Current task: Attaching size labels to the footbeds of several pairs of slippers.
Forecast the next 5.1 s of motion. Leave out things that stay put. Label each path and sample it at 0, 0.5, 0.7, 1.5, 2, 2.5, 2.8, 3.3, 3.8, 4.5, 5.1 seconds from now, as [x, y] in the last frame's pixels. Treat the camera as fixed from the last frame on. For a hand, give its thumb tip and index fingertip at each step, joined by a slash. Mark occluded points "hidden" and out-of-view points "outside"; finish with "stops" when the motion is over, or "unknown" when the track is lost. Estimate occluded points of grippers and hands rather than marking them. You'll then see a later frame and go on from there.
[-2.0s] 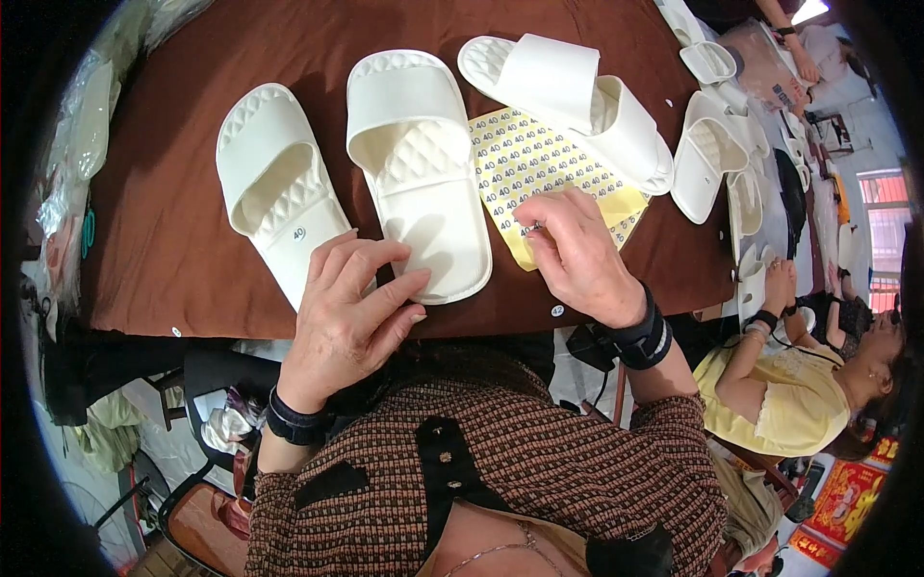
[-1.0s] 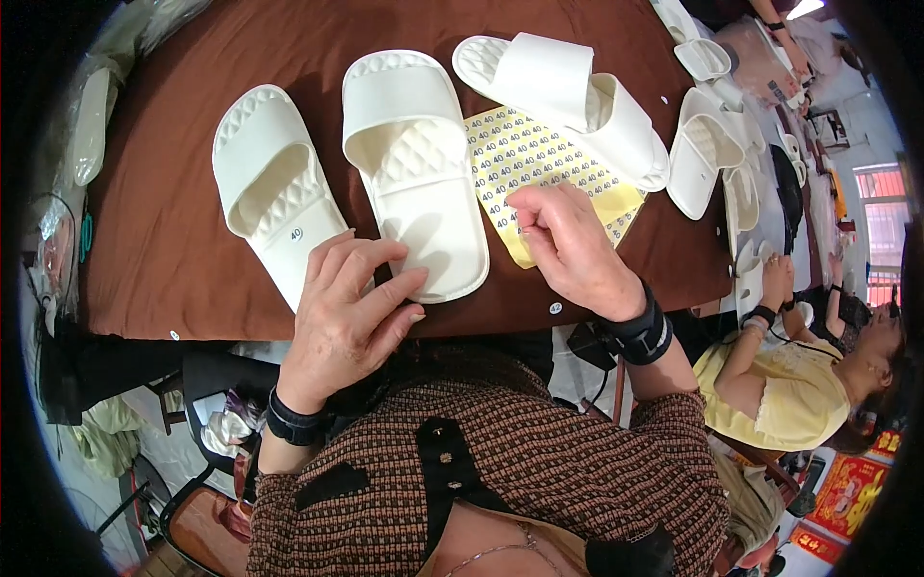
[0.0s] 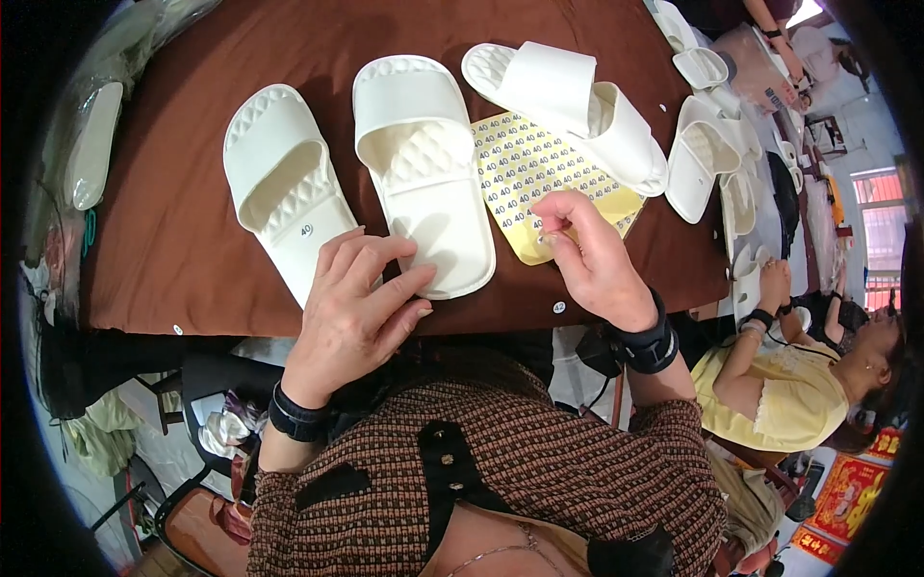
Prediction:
white slipper: [286, 190] [286, 190] [286, 190] [286, 190] [286, 190] [286, 190] [286, 190] [286, 190] [286, 190] [286, 190] [309, 202]
round size 40 sticker: [546, 238] [471, 221] [468, 215] [468, 217] [460, 217] stops
left hand: [416, 305]/[425, 271] [417, 304]/[427, 269] [420, 305]/[428, 269] [426, 305]/[431, 269] [426, 308]/[433, 269] [424, 305]/[431, 267] [432, 307]/[437, 271] [432, 305]/[438, 270] [401, 312]/[407, 279] [258, 228]/[235, 181] [270, 210]/[258, 142]
right hand: [550, 236]/[538, 211] [486, 211]/[465, 189] [481, 206]/[464, 187] [474, 206]/[462, 186] [467, 203]/[453, 175] [473, 195]/[466, 173] [472, 205]/[460, 186] [469, 209]/[457, 193] [467, 208]/[456, 194] [474, 223]/[460, 210] [425, 103]/[417, 69]

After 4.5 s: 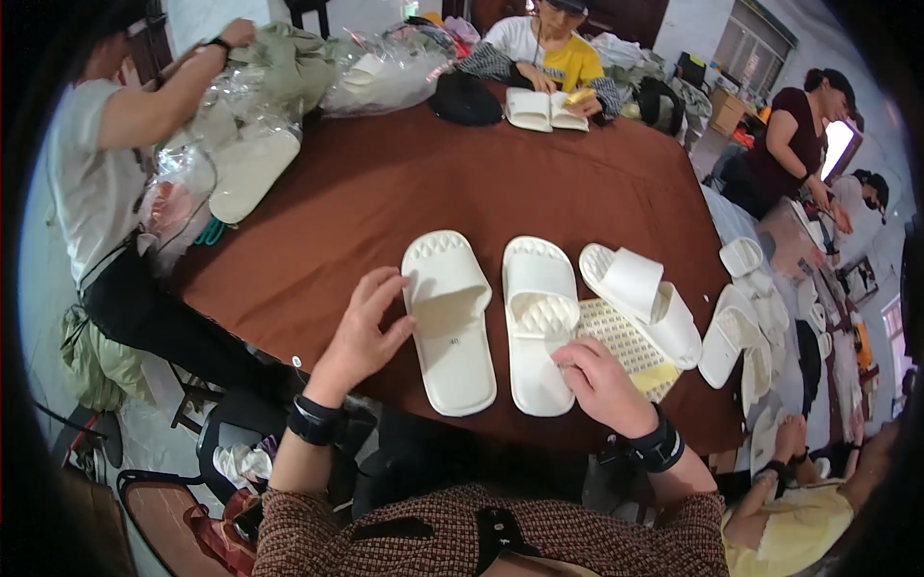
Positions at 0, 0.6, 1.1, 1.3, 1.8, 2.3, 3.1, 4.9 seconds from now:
white slipper: [449, 320] [453, 322] [438, 337] [429, 334] [432, 333] [412, 328] [497, 337] hidden
white slipper: [541, 323] [539, 323] [537, 328] [550, 340] [593, 274] [526, 337] [456, 337] hidden
round size 40 sticker: [559, 368] [559, 368] [559, 368] [553, 400] [536, 307] [470, 345] hidden hidden
left hand: [410, 323]/[407, 281] [419, 314]/[424, 260] [406, 341]/[396, 276] [394, 340]/[376, 277] [400, 350]/[365, 294] [361, 333]/[342, 301] [348, 325]/[345, 302] [391, 326]/[396, 305]
right hand: [568, 369]/[561, 359] [556, 282]/[554, 255] [535, 289]/[542, 247] [554, 308]/[559, 276] [663, 275]/[665, 283] [605, 335]/[589, 328] [512, 354]/[498, 346] [633, 488]/[626, 496]

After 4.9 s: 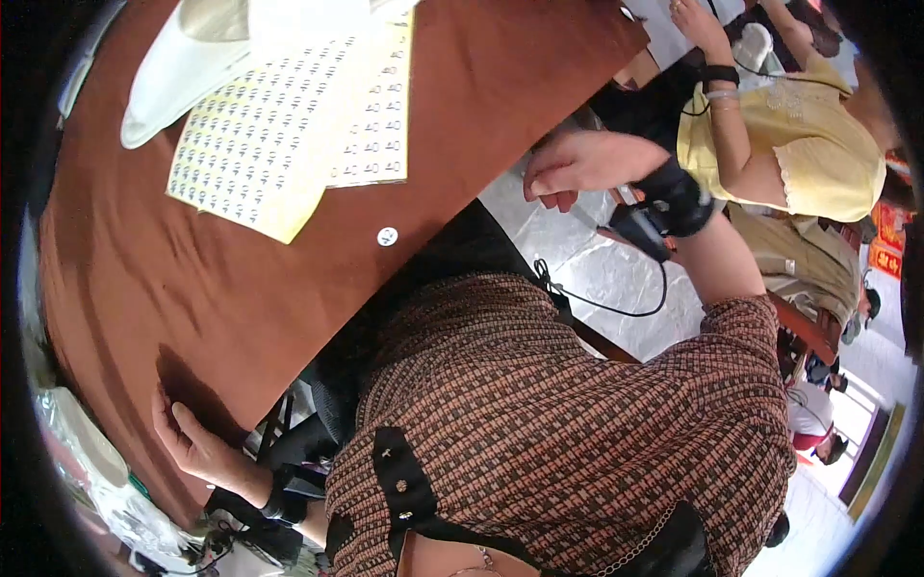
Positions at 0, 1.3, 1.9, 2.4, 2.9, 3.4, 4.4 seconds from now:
pink slipper: hidden [92, 382] [92, 382] [92, 382] [88, 382] [82, 382] [109, 332]
pink slipper: hidden [77, 328] [77, 328] [77, 328] [79, 315] [97, 343] [115, 263]
left hand: [171, 407]/[155, 388] [196, 398]/[175, 390] [195, 393]/[174, 386] [127, 370]/[108, 367] [117, 328]/[94, 336] [106, 360]/[90, 373] [149, 331]/[114, 319]
right hand: [539, 197]/[543, 206] [590, 284]/[587, 278] [512, 253]/[504, 247] [472, 272]/[434, 277] [466, 223]/[427, 224] [439, 172]/[413, 186] [437, 87]/[421, 106]

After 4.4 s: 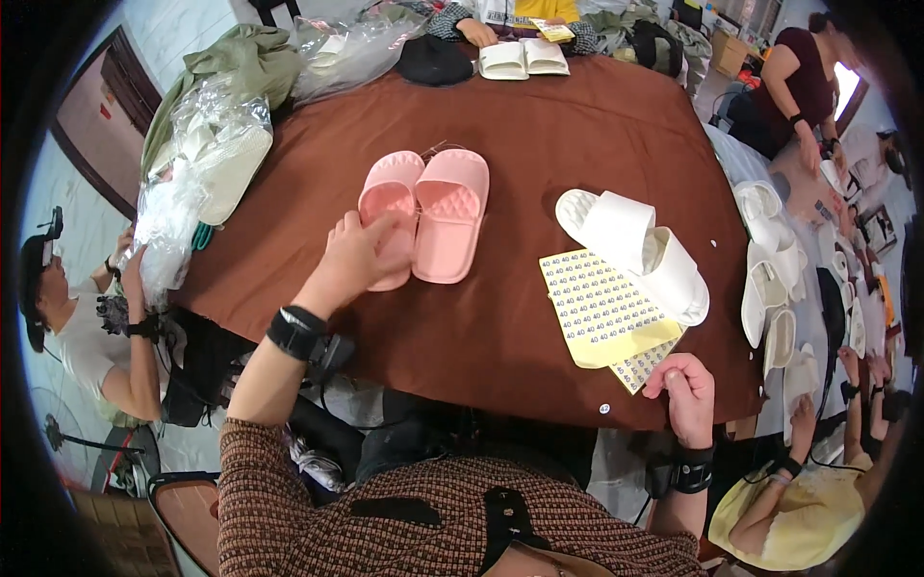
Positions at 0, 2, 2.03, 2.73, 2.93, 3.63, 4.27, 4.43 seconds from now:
pink slipper: [388, 216] [426, 268] stops
pink slipper: [449, 213] [492, 266] stops
left hand: [403, 259]/[394, 217] [434, 296]/[446, 268] [436, 310]/[448, 282] [457, 355]/[466, 319] stops
right hand: [669, 369]/[657, 371] [665, 371]/[656, 368] [662, 373]/[654, 368] [604, 342]/[598, 331] stops

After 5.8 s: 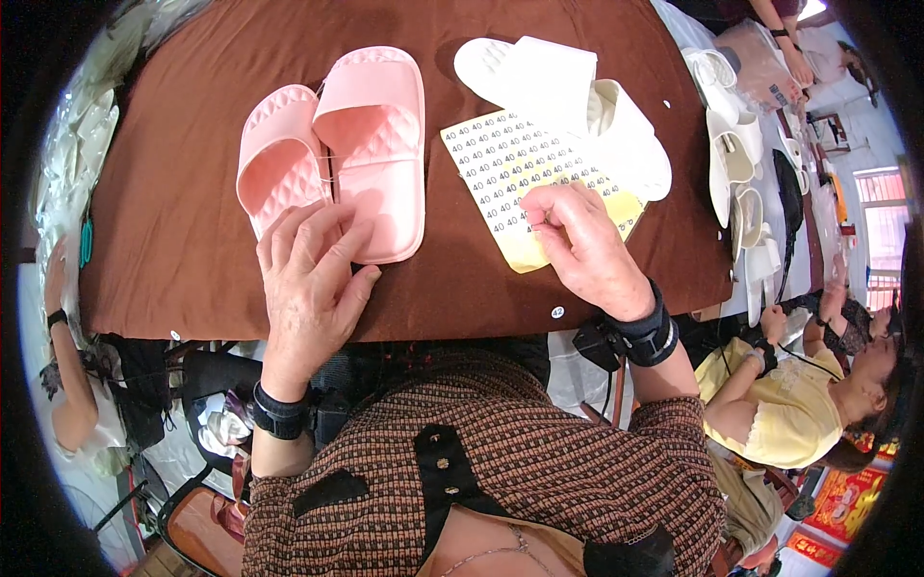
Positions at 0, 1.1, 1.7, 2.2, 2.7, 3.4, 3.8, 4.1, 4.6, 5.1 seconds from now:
round size 40 sticker: hidden hidden hidden [540, 230] [552, 228] [414, 191] [408, 193] [404, 193] [409, 193] hidden
right hand: [542, 226]/[530, 208] [544, 228]/[530, 201] [537, 224]/[524, 201] [550, 225]/[534, 201] [555, 226]/[545, 201] [427, 178]/[409, 162] [421, 178]/[406, 159] [413, 176]/[399, 157] [425, 173]/[407, 156] [429, 232]/[396, 202]

